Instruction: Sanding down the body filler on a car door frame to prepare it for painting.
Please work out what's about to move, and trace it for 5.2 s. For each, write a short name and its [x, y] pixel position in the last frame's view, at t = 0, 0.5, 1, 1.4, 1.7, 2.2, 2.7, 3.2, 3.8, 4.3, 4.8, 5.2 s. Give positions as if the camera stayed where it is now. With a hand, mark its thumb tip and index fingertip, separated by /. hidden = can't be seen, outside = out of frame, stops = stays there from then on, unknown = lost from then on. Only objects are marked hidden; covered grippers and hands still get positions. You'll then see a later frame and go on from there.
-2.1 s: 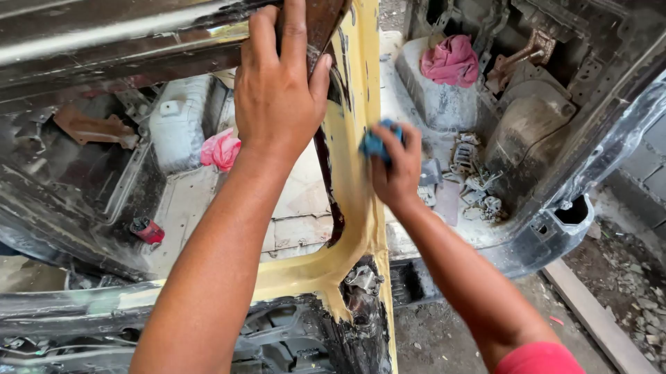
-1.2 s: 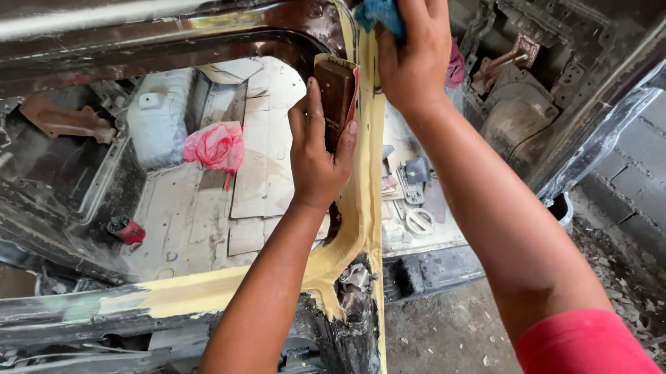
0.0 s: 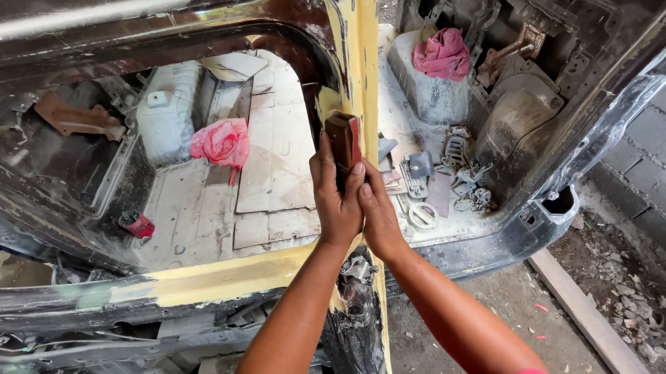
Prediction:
brown sanding block with sandpaper: [344, 148] [377, 163] [354, 175] [372, 151] [393, 85] [388, 12] [386, 25] [388, 3] [391, 10] [392, 13] outside outside
blue rag: [366, 186] [344, 177] [351, 184] [356, 189] [331, 143] outside outside outside outside stops
left hand: [358, 168]/[326, 137] [328, 166]/[320, 139] [337, 183]/[345, 165] [369, 177]/[354, 162] [336, 123]/[324, 100] outside outside outside outside outside outside outside
right hand: [362, 189]/[358, 161] [384, 168]/[372, 151] [361, 179]/[364, 147] [366, 171]/[381, 130] [382, 109]/[414, 61] [377, 51]/[390, 2] [376, 58]/[392, 12] [376, 52]/outside [385, 57]/outside [385, 50]/outside [381, 48]/outside [381, 42]/outside

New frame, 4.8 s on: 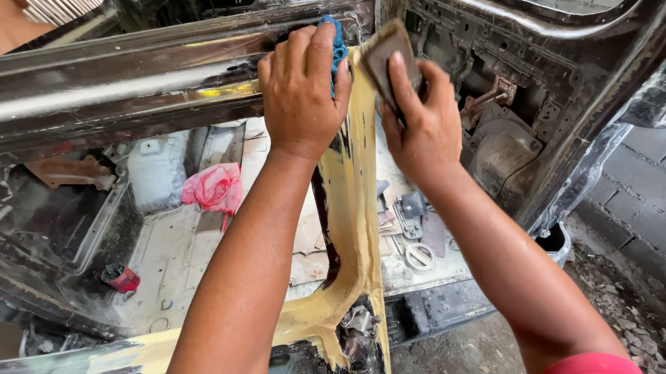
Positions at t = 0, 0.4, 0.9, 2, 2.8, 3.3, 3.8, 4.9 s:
brown sanding block with sandpaper: [391, 68] [392, 56] [393, 86] [392, 59] [393, 70] [400, 63] [397, 62] [393, 51]
right hand: [385, 110]/[393, 61] [384, 104]/[397, 53] [382, 122]/[397, 73] [385, 104]/[397, 54] [386, 105]/[399, 60] [399, 103]/[397, 47] [394, 101]/[394, 42] [389, 101]/[389, 42]

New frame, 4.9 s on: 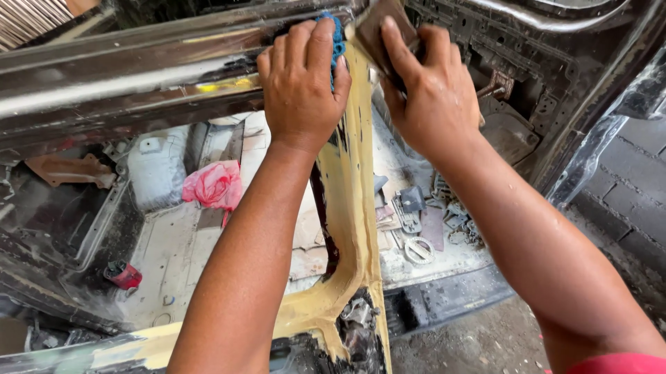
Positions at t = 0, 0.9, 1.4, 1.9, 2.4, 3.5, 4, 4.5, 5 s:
brown sanding block with sandpaper: [391, 39] [390, 85] [388, 72] [387, 57] [382, 59] [377, 48] [381, 66] [378, 59] [380, 65]
right hand: [388, 90]/[386, 31] [384, 117]/[393, 66] [379, 112]/[389, 64] [379, 101]/[392, 55] [388, 98]/[370, 52] [387, 91]/[370, 48] [390, 105]/[378, 65] [387, 107]/[370, 58] [383, 105]/[376, 65]

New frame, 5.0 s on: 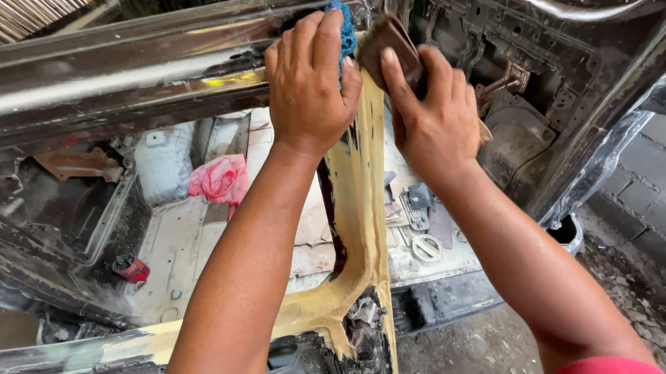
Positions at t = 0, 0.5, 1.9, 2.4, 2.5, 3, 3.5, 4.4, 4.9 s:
brown sanding block with sandpaper: [394, 58] [400, 70] [393, 74] [415, 133] [417, 132] [388, 155] [396, 120] [387, 108] [387, 94]
blue rag: [344, 32] [345, 32] [343, 35] [356, 28] [363, 32] [380, 56] [332, 51] [303, 36] [306, 41]
left hand: [350, 62]/[337, 8] [351, 62]/[336, 10] [345, 60]/[330, 8] [354, 37]/[344, 2] [376, 63]/[382, 35] [379, 85]/[392, 65] [336, 62]/[330, 20] [308, 36]/[288, 1] [308, 37]/[286, 4]
right hand: [395, 101]/[390, 58] [408, 108]/[388, 64] [397, 108]/[389, 68] [402, 166]/[422, 124] [399, 161]/[426, 119] [369, 175]/[402, 138] [376, 136]/[417, 90] [377, 141]/[378, 102] [389, 127]/[372, 87]

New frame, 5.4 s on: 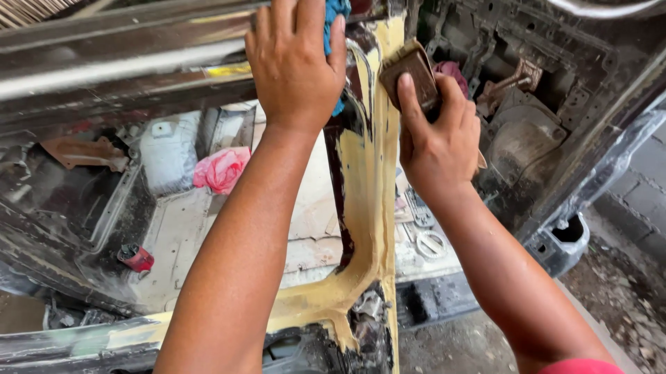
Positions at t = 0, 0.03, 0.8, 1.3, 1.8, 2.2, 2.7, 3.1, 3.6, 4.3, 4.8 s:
brown sanding block with sandpaper: [411, 81] [411, 73] [403, 164] [401, 164] [399, 188] [412, 205] [433, 214] [393, 226] [382, 236] [352, 230] [361, 164]
blue rag: [336, 23] [333, 19] [325, 40] [316, 45] [367, 109] [401, 150] [399, 184] hidden hidden [370, 214] [405, 119]
left hand: [339, 17]/outside [339, 16]/outside [332, 19]/[310, 7] [326, 25]/outside unknown
right hand: [407, 105]/[403, 66] [407, 106]/[403, 65] [391, 181]/[402, 151] [392, 184]/[405, 151] [386, 204]/[401, 176] [403, 226]/[422, 190] [416, 219]/[457, 180] [391, 253]/[420, 210] [384, 248]/[384, 205] [372, 241]/[372, 211] [417, 98]/[428, 86]

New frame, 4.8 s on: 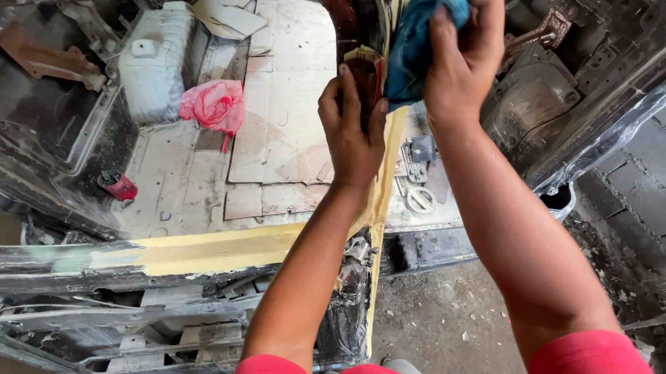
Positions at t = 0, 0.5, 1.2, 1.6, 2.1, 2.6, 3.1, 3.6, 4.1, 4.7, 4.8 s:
brown sanding block with sandpaper: [366, 88] [362, 91] [365, 126] [364, 120] [358, 138] [357, 139] [359, 90] [363, 62] [363, 80] [361, 133] [359, 134]
blue rag: [421, 42] [395, 94] [398, 115] [395, 110] [391, 118] [392, 113] [393, 117] [394, 117] [393, 121] [388, 135] [385, 137]
left hand: [381, 102]/[344, 69] [382, 102]/[347, 70] [381, 130]/[352, 102] [382, 126]/[351, 98] [376, 141]/[348, 116] [371, 146]/[344, 121] [376, 103]/[343, 76] [381, 87]/[346, 59] [379, 107]/[347, 80] [376, 141]/[350, 115] [375, 140]/[349, 113]
right hand: [439, 16]/[454, 2] [395, 103]/[405, 76] [398, 127]/[403, 104] [394, 122]/[399, 99] [389, 124]/[396, 101] [388, 123]/[398, 97] [387, 132]/[394, 104] [387, 134]/[396, 104] [389, 137]/[396, 109] [387, 151]/[394, 125] [384, 152]/[392, 127]

